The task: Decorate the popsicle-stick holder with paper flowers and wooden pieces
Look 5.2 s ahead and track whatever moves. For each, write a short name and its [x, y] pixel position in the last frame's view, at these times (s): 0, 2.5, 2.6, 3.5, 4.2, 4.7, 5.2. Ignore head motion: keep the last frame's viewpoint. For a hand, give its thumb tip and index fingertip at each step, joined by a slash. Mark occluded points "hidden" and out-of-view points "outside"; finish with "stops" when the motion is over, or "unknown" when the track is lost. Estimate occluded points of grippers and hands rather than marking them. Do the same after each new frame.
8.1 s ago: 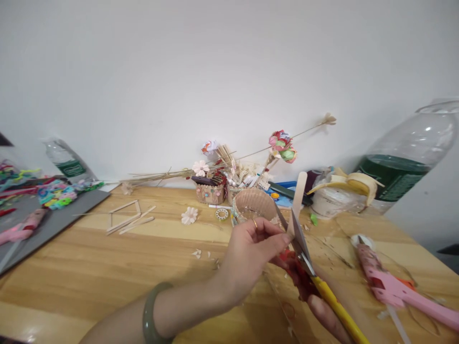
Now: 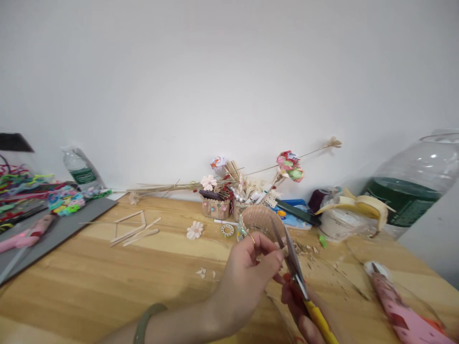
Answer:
scissors with yellow and red handles: hidden [305, 301] [306, 301] [313, 309] hidden hidden hidden
small cut wooden piece: [284, 251] [286, 260] [286, 259] [291, 270] [286, 262] [285, 265] [283, 266]
left hand: [288, 251]/[277, 257] [287, 258]/[283, 263] [287, 259]/[282, 264] [296, 274]/[284, 267] [292, 263]/[283, 263] [291, 266]/[283, 265] [287, 269]/[280, 268]

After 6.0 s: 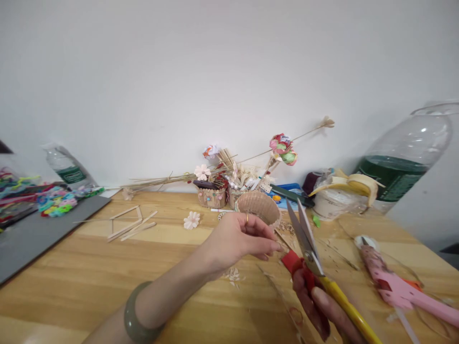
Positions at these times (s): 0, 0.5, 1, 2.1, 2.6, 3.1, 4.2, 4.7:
scissors with yellow and red handles: [320, 276] [306, 285] hidden [304, 285] [310, 281] [308, 285] [304, 282] [305, 283]
small cut wooden piece: [280, 247] [279, 243] [279, 242] [276, 242] [275, 236] [275, 235] [273, 233] [272, 233]
left hand: [287, 247]/[276, 243] [291, 250]/[277, 241] [290, 249]/[274, 241] [278, 244]/[272, 239] [277, 239]/[273, 233] [281, 242]/[265, 232] [283, 237]/[262, 231] [284, 235]/[261, 230]
right hand: [296, 283]/[291, 297] [289, 300]/[280, 286] unknown

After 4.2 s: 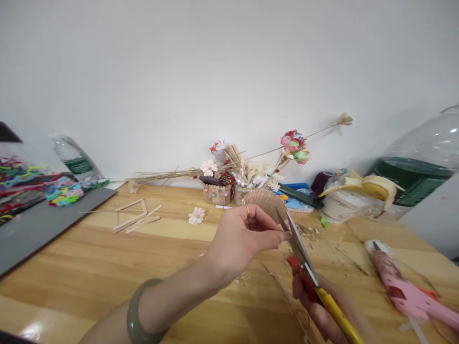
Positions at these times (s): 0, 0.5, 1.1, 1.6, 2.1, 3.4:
scissors with yellow and red handles: [317, 287] [317, 287] [330, 275] [349, 261] [341, 253] [318, 285]
small cut wooden piece: [288, 235] [288, 235] [288, 235] [296, 245] [295, 248] [292, 233]
left hand: [300, 240]/[276, 232] [302, 238]/[275, 231] [294, 237]/[287, 229] [294, 239]/[288, 236] [306, 248]/[292, 246] [296, 232]/[286, 233]
right hand: [301, 300]/[292, 301] [297, 300]/[292, 306] [295, 278]/[324, 303] [298, 258]/[301, 260] [290, 249]/[301, 248] [291, 296]/[285, 295]

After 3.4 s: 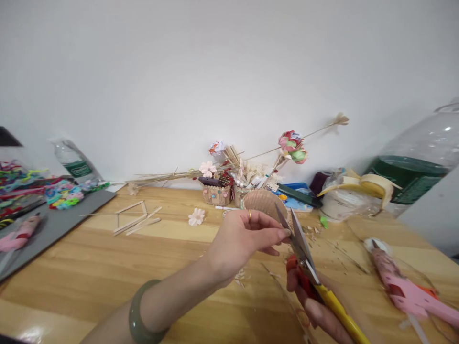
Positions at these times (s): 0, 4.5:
scissors with yellow and red handles: [317, 284] [334, 267]
small cut wooden piece: [290, 232] [273, 234]
left hand: [293, 231]/[284, 232] [276, 234]/[271, 236]
right hand: [290, 295]/[284, 294] [333, 259]/[356, 282]

